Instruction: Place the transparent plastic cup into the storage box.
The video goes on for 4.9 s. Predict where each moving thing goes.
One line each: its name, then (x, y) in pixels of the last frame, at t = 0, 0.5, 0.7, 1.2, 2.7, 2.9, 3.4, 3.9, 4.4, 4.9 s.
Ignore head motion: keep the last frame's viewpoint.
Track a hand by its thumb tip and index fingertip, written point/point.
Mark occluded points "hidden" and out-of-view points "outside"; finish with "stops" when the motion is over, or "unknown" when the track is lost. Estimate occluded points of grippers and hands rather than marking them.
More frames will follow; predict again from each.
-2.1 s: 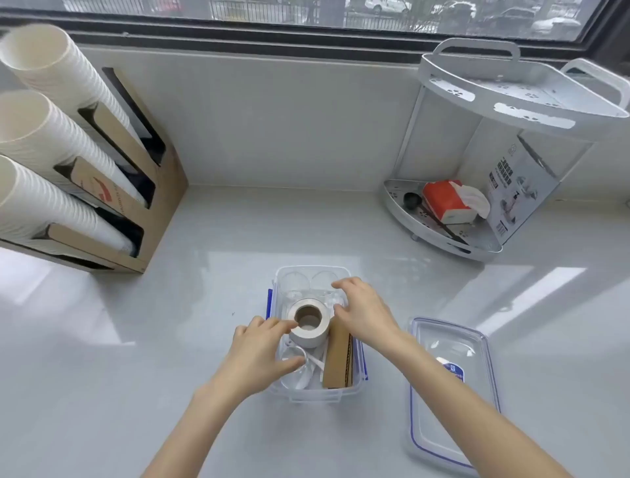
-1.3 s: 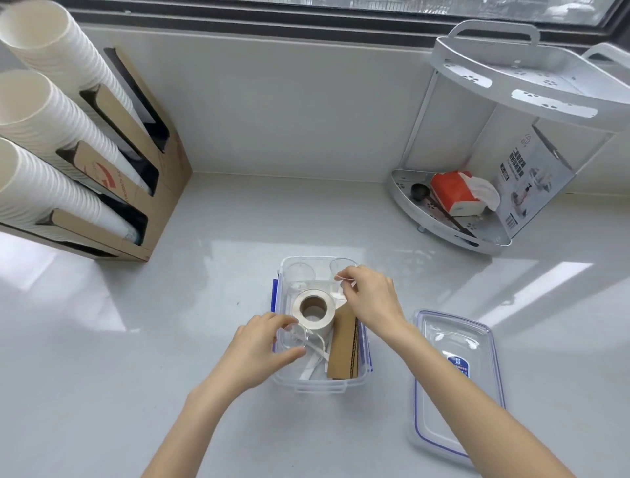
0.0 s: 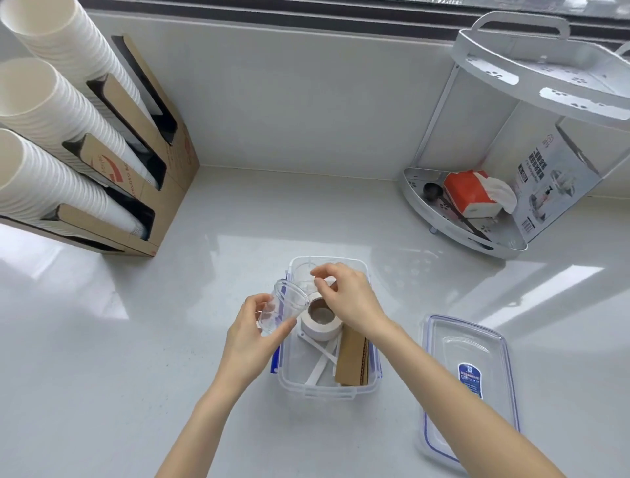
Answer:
small transparent plastic cup: (279, 309) (274, 305) (278, 306) (292, 311) (359, 290) (360, 289) (365, 290) (364, 294) (365, 295) (349, 316)
small transparent plastic cup: (285, 303) (280, 300) (284, 300) (298, 304) (361, 285) (363, 284) (367, 285) (367, 289) (367, 289) (350, 311)
small transparent plastic cup: (308, 276) (306, 275) (318, 259) (310, 287) (364, 280) (366, 279) (371, 279) (370, 283) (371, 284) (352, 306)
white label roll: (321, 314) (321, 314) (321, 314) (321, 314) (316, 290) (316, 283) stops
brown cardboard cup sleeves: (352, 355) (352, 355) (352, 355) (352, 355) (352, 355) (352, 355) (352, 355) (353, 341) (335, 327) (296, 314)
left hand: (292, 313)/(270, 291) (287, 310)/(267, 289) (292, 311)/(271, 288) (308, 316)/(291, 291) (308, 331)/(319, 313) (309, 296)/(316, 286) (340, 301)/(335, 290) (372, 354)/(351, 321) (328, 327)/(324, 334) (288, 308)/(291, 325)
right hand: (316, 276)/(308, 271) (308, 279)/(305, 277) (324, 259)/(319, 260) (331, 287)/(317, 287) (374, 282)/(365, 273) (374, 282)/(365, 273) (381, 282)/(373, 274) (383, 286)/(375, 276) (383, 288)/(374, 277) (354, 304)/(342, 290)

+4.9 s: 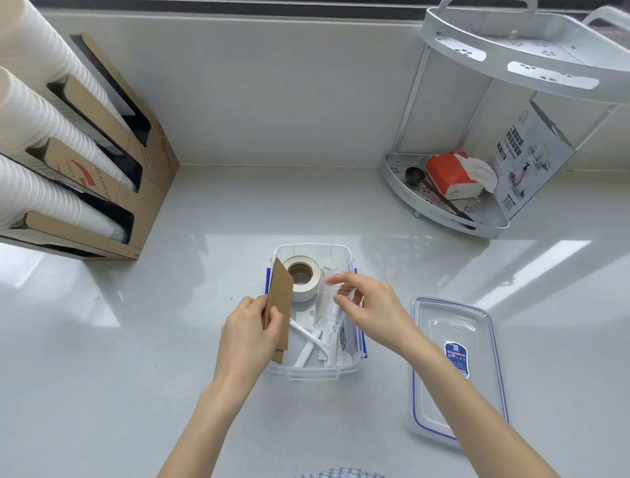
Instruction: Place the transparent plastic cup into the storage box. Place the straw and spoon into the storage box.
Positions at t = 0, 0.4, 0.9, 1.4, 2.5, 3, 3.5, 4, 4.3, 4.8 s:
small transparent plastic cup: (331, 304) (298, 324) (311, 320) (306, 332) hidden hidden hidden hidden (297, 347) (295, 346)
small transparent plastic cup: (333, 299) (298, 319) (311, 315) (306, 327) hidden hidden hidden hidden hidden (297, 339)
small transparent plastic cup: (335, 294) (298, 314) (312, 310) (307, 322) hidden hidden hidden hidden hidden (298, 333)
brown cardboard cup sleeves: (280, 306) (264, 306) (276, 310) (274, 316) (292, 299) stops
left hand: (270, 301)/(274, 317) (254, 302)/(261, 304) (269, 309)/(272, 288) (281, 320)/(262, 287) (333, 308)/(321, 302) (344, 314)/(320, 296) (315, 304)/(310, 303) (316, 304)/(313, 304) (311, 304)/(317, 301) (319, 302)/(323, 304)
right hand: (337, 292)/(324, 279) (301, 319)/(294, 314) (315, 312)/(308, 306) (305, 315)/(297, 307) (361, 286)/(357, 271) (359, 292)/(354, 284) (358, 293)/(350, 287) stops

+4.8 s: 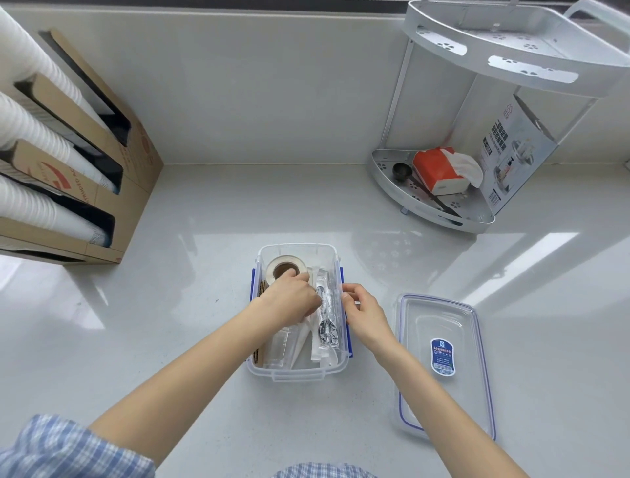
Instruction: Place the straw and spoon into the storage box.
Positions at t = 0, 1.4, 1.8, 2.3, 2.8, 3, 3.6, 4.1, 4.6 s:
bunch of paper-wrapped straws: (324, 317) (326, 319) (330, 311) (317, 288) (305, 289) (313, 291) (330, 293) (352, 260) (328, 311)
white and black plastic spoons: (304, 336) (318, 323) (319, 323) (306, 285) (286, 299) (293, 303) (287, 297) (291, 323) (278, 327)
left hand: (304, 302)/(309, 303) (329, 299)/(330, 303) (334, 290)/(339, 295) (322, 270)/(339, 274) (307, 274)/(324, 274) (304, 284)/(317, 277) (289, 280)/(302, 269) (309, 302)/(315, 311) (293, 304)/(301, 311)
right hand: (344, 291)/(335, 286) (333, 302)/(344, 271) (333, 302)/(341, 273) (332, 279)/(336, 258) (294, 302)/(293, 279) (313, 301)/(294, 281) (320, 288)/(308, 287) (327, 267)/(328, 280) (312, 282)/(323, 291)

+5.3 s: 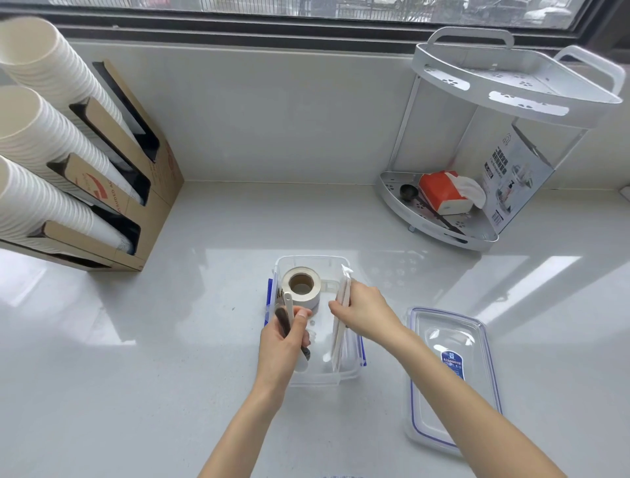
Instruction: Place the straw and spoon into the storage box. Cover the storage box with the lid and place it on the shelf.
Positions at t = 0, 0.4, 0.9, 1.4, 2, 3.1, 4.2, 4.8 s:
bunch of paper-wrapped straws: (342, 317) (341, 327) (336, 335) (340, 311) (351, 327) stops
white and black plastic spoons: (291, 327) (284, 328) (287, 331) (290, 331) (325, 321) (326, 346) (348, 333) (348, 333)
left hand: (304, 308)/(310, 315) (301, 309)/(307, 316) (302, 314)/(310, 318) (305, 314)/(313, 319) (336, 315)/(334, 303) (298, 337)/(307, 329) (385, 322)/(391, 308) (417, 373)/(421, 380)
right hand: (334, 301)/(346, 306) (340, 299)/(347, 272) (330, 303)/(323, 289) (334, 321)/(336, 322) (315, 310)/(316, 312) (330, 307)/(327, 300) (442, 326)/(435, 316) (487, 380)/(494, 381)

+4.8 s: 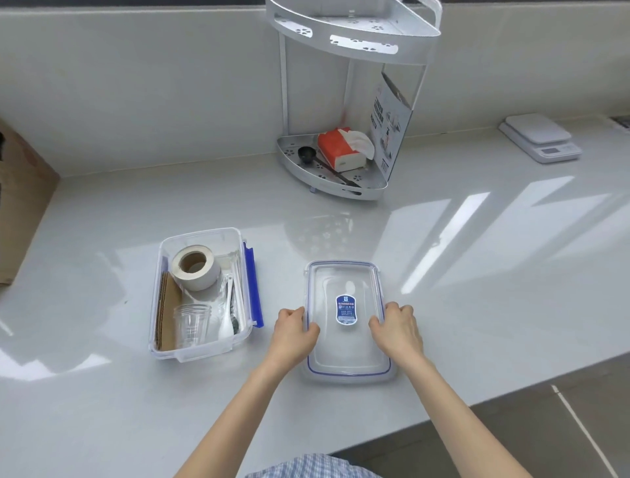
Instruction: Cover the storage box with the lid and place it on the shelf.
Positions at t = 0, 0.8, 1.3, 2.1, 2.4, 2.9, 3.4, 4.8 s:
clear plastic storage box with blue latches: (203, 296) (203, 296) (203, 296) (203, 296) (203, 296) (203, 295) (204, 295) (215, 308)
clear lid with blue trim and label: (346, 319) (249, 276) (208, 286) (211, 286) (212, 285) (209, 285) (211, 285) (219, 292)
left hand: (311, 322)/(309, 327) (198, 293)/(188, 268) (162, 302)/(154, 282) (165, 301)/(157, 286) (165, 301)/(158, 286) (165, 301)/(156, 284) (167, 300)/(145, 291) (182, 315)/(186, 305)
right hand: (377, 314)/(387, 314) (282, 266)/(287, 266) (243, 274)/(250, 276) (236, 274)/(260, 267) (237, 275)/(261, 276) (243, 272)/(251, 285) (242, 273)/(248, 281) (253, 293)/(257, 289)

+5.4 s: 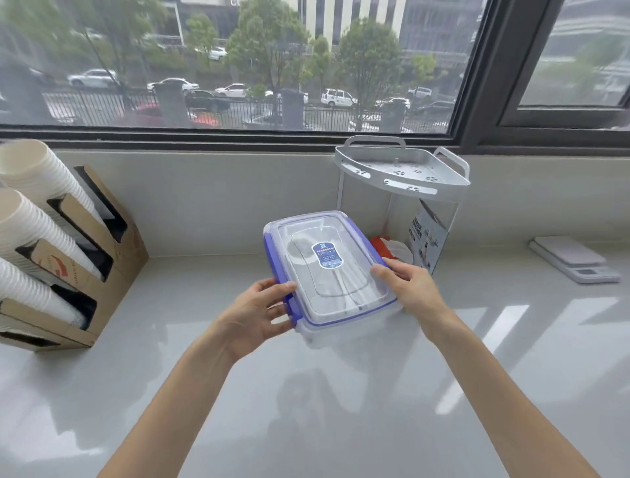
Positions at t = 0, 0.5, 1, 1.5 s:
clear plastic storage box with blue latches: (332, 282) (392, 180) (418, 136) (411, 148)
clear lid with blue trim and label: (330, 265) (389, 159) (417, 113) (410, 126)
white label roll: (304, 247) (360, 152) hidden hidden
left hand: (299, 282)/(297, 276) (358, 178)/(360, 179) (402, 131)/(399, 133) (403, 139)/(401, 141)
right hand: (373, 262)/(368, 256) (433, 155)/(426, 153) (459, 105)/(451, 106) (442, 118)/(439, 122)

